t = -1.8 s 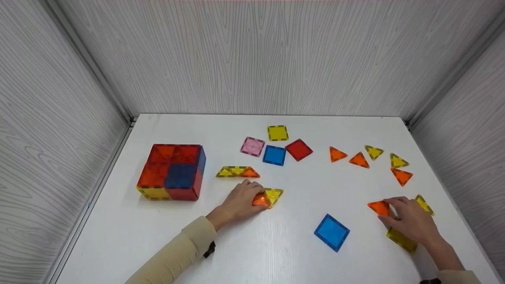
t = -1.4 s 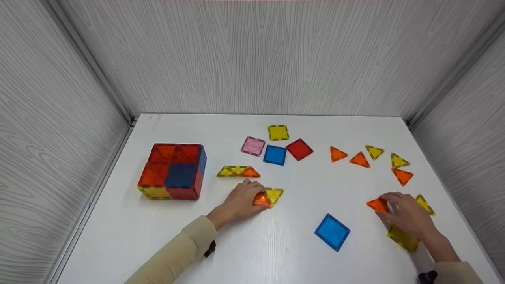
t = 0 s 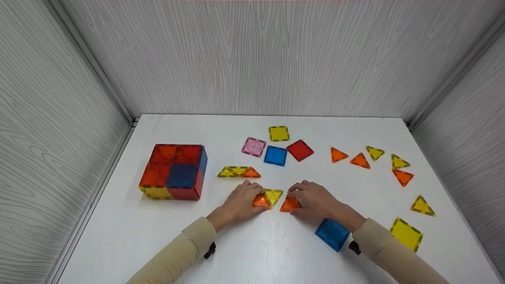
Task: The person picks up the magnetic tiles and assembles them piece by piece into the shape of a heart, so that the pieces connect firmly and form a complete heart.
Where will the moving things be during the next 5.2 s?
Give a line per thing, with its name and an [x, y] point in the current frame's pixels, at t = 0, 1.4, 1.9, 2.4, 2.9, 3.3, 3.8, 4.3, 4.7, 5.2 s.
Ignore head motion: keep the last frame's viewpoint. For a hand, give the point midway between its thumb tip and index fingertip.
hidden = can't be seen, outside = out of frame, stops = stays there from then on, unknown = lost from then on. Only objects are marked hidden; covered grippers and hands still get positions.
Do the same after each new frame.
orange triangle tile: [261, 202] [263, 202] [260, 203] [247, 198] [230, 191] [228, 191] stops
yellow triangle tile: [273, 196] [274, 197] [270, 197] [258, 196] [241, 190] stops
orange triangle tile: [290, 205] [285, 202] [281, 204] [270, 198] [253, 191] stops
left hand: [264, 196] [267, 196] [263, 195] [247, 192] [231, 186] stops
right hand: [285, 201] [279, 197] [275, 196] [264, 193] [248, 187] [245, 187] [252, 182] [301, 164] [329, 154] [332, 153]

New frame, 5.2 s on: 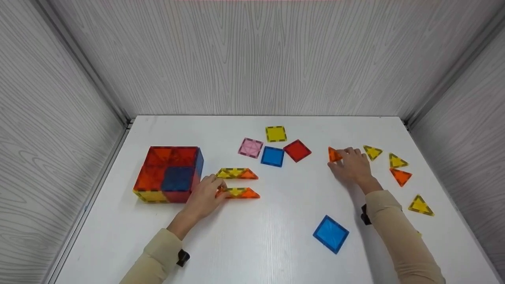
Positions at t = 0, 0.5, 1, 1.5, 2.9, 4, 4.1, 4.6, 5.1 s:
orange triangle tile: [335, 155] [327, 163] [298, 178] [284, 185] [288, 185] stops
orange triangle tile: [359, 161] [359, 161] [359, 161] [359, 161] [356, 161] [331, 176] [325, 180] [308, 187] [300, 189]
left hand: [226, 188] [226, 189] [226, 188] [226, 188] [286, 184] stops
right hand: [330, 153] [323, 162] [296, 177] [281, 184] [348, 156] [322, 172] [317, 176] [301, 185] [294, 187]

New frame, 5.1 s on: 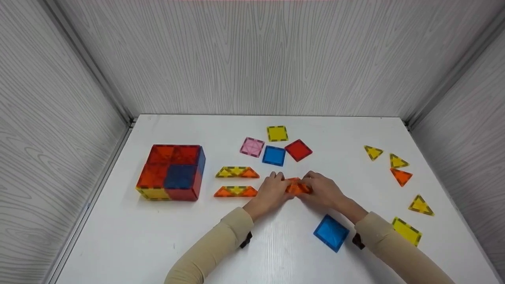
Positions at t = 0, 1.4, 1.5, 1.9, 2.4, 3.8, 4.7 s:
yellow triangle tile: [421, 206] [421, 206] [421, 206] [421, 206] [421, 206] [392, 189] [316, 183]
right hand: [295, 186] [381, 209] [387, 215] [396, 230] [415, 214] [380, 187] [309, 183]

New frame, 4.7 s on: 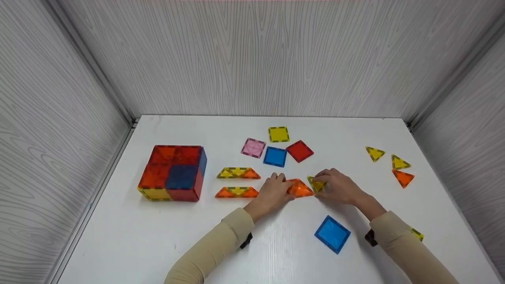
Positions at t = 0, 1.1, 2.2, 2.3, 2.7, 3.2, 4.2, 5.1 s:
orange triangle tile: [292, 185] [293, 186] [292, 176] [293, 176] [297, 175] stops
orange triangle tile: [302, 189] [302, 190] [302, 175] [303, 174] [308, 173] stops
yellow triangle tile: [317, 185] [312, 186] [314, 177] [315, 176] [319, 175] stops
orange triangle tile: [403, 178] [403, 178] [403, 178] [403, 178] [403, 178] [403, 178] [403, 178] [382, 184]
left hand: [291, 188] [291, 188] [288, 173] stops
right hand: [310, 185] [308, 186] [312, 172] [313, 172] [317, 171] [323, 169] [398, 176] [378, 183]

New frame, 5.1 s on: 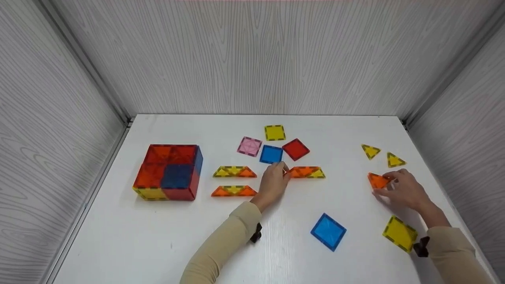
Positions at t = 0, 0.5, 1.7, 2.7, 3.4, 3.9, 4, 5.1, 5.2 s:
orange triangle tile: [378, 181] [337, 188] [297, 200] stops
yellow triangle tile: [395, 161] [395, 161] [395, 161] [393, 161] [394, 160] [395, 167] [394, 168] [340, 190] [334, 193]
left hand: [287, 169] [288, 169] [286, 171] [293, 195] stops
right hand: [374, 181] [333, 187] [303, 196] [388, 163] [390, 157] [390, 165] [390, 166] [336, 189] [332, 192]

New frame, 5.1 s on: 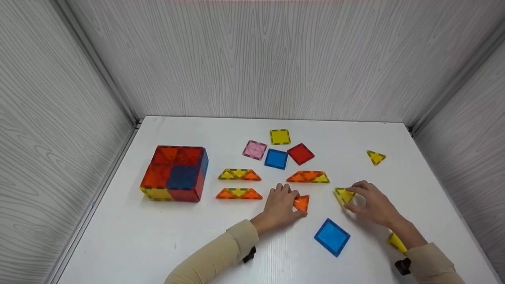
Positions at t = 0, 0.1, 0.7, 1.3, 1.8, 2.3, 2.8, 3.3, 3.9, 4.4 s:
yellow triangle tile: [344, 196] [338, 198] [320, 203] [315, 205] stops
yellow triangle tile: [376, 158] [376, 158] [376, 158] [376, 158] [376, 158] [376, 158] [374, 157] [372, 161] [373, 163] [368, 176]
right hand: [341, 195] [336, 197] [315, 202] [307, 201] [337, 186] [367, 166] [370, 159] [369, 162] [369, 163] [365, 176]

